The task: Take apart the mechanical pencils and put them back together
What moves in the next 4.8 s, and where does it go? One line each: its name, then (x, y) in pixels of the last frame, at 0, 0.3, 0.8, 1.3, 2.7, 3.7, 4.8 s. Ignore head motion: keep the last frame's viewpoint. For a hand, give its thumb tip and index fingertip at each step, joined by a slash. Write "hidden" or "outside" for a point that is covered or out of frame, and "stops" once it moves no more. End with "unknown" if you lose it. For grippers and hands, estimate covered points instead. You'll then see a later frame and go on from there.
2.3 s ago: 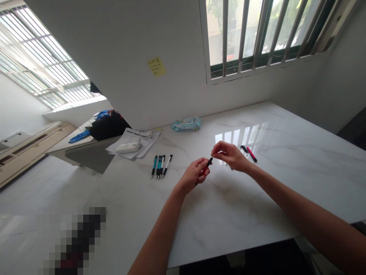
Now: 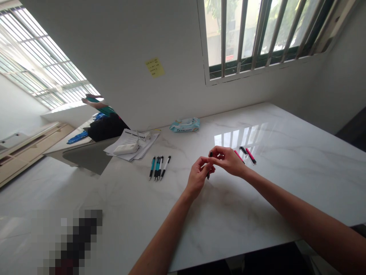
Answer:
red mechanical pencil barrel: (209, 170) (210, 171) (212, 170) (211, 170) (201, 169) (206, 172) hidden
black pencil grip: (211, 155) (212, 156) (211, 158) (210, 158) (217, 151) (212, 162) (212, 162)
thin pencil lead tube: hidden hidden hidden hidden (198, 150) (206, 154) (212, 172)
left hand: (213, 162)/(212, 165) (213, 162)/(213, 165) (214, 163)/(213, 163) (214, 163)/(212, 163) (201, 157)/(199, 156) (209, 161)/(205, 158) (209, 161)/(208, 160)
right hand: (208, 161)/(210, 160) (209, 161)/(206, 153) (211, 161)/(205, 149) (214, 160)/(205, 150) (218, 154)/(214, 149) (211, 157)/(209, 157) (209, 164)/(210, 167)

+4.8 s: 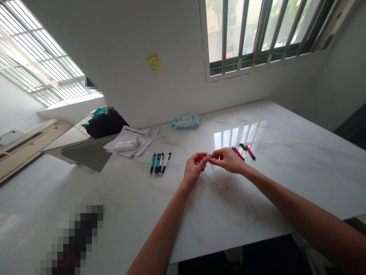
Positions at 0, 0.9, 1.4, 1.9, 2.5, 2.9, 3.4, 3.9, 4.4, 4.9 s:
red mechanical pencil barrel: hidden hidden hidden hidden hidden hidden (207, 152) (205, 152) (206, 147) (217, 145)
thin pencil lead tube: (212, 167) (220, 167) (224, 167) hidden hidden hidden (216, 166) stops
left hand: (209, 157)/(208, 156) (208, 161)/(211, 159) (207, 162)/(209, 155) (210, 163)/(212, 154) (212, 163)/(212, 152) (212, 161)/(212, 152) (205, 152)/(210, 146) (200, 146)/(201, 141) (201, 145)/(199, 145) (213, 153)/(212, 152)
right hand: (209, 160)/(210, 163) (219, 157)/(221, 160) (223, 161)/(221, 161) (221, 162)/(217, 162) (221, 163)/(215, 161) (220, 162)/(216, 160) (212, 154)/(213, 157) (210, 159)/(212, 159) (217, 148)/(215, 147) (223, 136)/(221, 133)

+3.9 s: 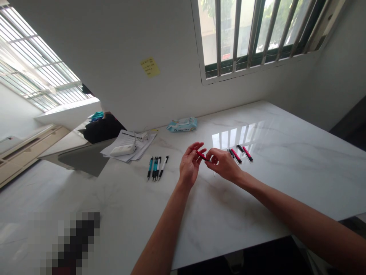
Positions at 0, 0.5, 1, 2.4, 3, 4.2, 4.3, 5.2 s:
red mechanical pencil barrel: (202, 156) (203, 150) (213, 148) (215, 162) stops
left hand: (196, 150)/(198, 144) (197, 149)/(196, 149) (210, 156)/(209, 155) (208, 169)/(210, 168) (211, 167)/(210, 165) (211, 169)/(206, 160) (210, 169)/(206, 160) (209, 167)/(206, 155)
right hand: (207, 162)/(209, 162) (213, 151)/(211, 150) (219, 139)/(217, 136) (220, 165)/(212, 163) (221, 167)/(212, 164) (216, 173)/(210, 159) (216, 173)/(211, 159) (217, 172)/(212, 153)

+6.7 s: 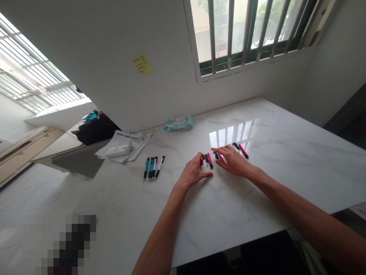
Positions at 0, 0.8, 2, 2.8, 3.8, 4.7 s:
white mechanical pencil barrel: (160, 167) hidden (202, 152) (206, 163) (210, 168) (219, 183)
black pencil grip: (157, 173) hidden (216, 151) (214, 157) (216, 162) (222, 173)
left hand: (212, 175)/(205, 162) (176, 158)/(170, 150) (201, 154)/(191, 155) (207, 165)/(203, 175) (213, 164)/(212, 175) (219, 171)/(224, 181)
right hand: (217, 160)/(210, 150) (217, 162)/(210, 151) (222, 143)/(224, 156) (220, 151)/(227, 159) (216, 155)/(226, 163) (230, 165)/(228, 158)

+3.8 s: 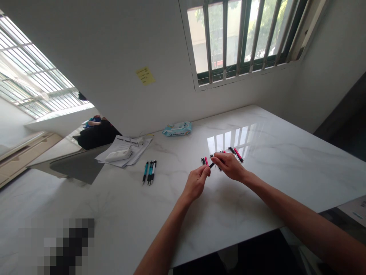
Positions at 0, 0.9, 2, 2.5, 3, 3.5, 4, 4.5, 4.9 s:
white mechanical pencil barrel: (206, 170) (214, 185) (204, 167) (203, 168) (202, 170) (202, 170) (203, 170) (203, 169) (204, 173)
black pencil grip: (212, 165) (217, 176) (207, 160) (202, 158) (204, 159) stops
left hand: (209, 167)/(208, 178) (214, 174)/(219, 184) (206, 166)/(207, 174) (205, 163)/(206, 172) (210, 174)/(203, 176) (209, 168)/(209, 173) (204, 164)/(207, 175) stops
right hand: (211, 159)/(221, 166) (224, 168)/(222, 162) (214, 166)/(225, 166) (201, 161)/(208, 163) (204, 163)/(200, 151) (204, 164)/(200, 151) (205, 162)/(199, 153) (206, 162)/(199, 151) (206, 160)/(202, 147)

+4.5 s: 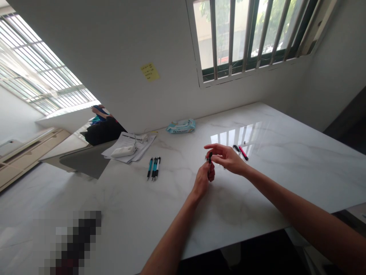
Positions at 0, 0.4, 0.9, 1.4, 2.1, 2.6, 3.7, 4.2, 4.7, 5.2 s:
black pencil grip: (210, 156) (211, 153) (215, 140) (252, 141) (248, 145) (249, 144) (247, 141) (248, 143) stops
thin pencil lead tube: hidden hidden (209, 158) (209, 156) (207, 155) (207, 154) (207, 154) (205, 152) (219, 151) (224, 176)
left hand: (209, 160)/(211, 171) (210, 161)/(211, 172) (210, 163)/(211, 172) (211, 163)/(211, 171) (209, 162)/(210, 170) (209, 162)/(210, 170) (209, 162)/(209, 170) (209, 158)/(211, 165) (217, 163)/(217, 169) (219, 166)/(216, 166)
right hand: (211, 159)/(204, 148) (212, 156)/(207, 144) (216, 140)/(214, 133) (251, 141)/(250, 139) (248, 141)/(247, 140) (249, 143)/(247, 139) (245, 142)/(244, 142) (224, 148)/(223, 148) (217, 153)/(214, 154) (214, 171)/(214, 174)

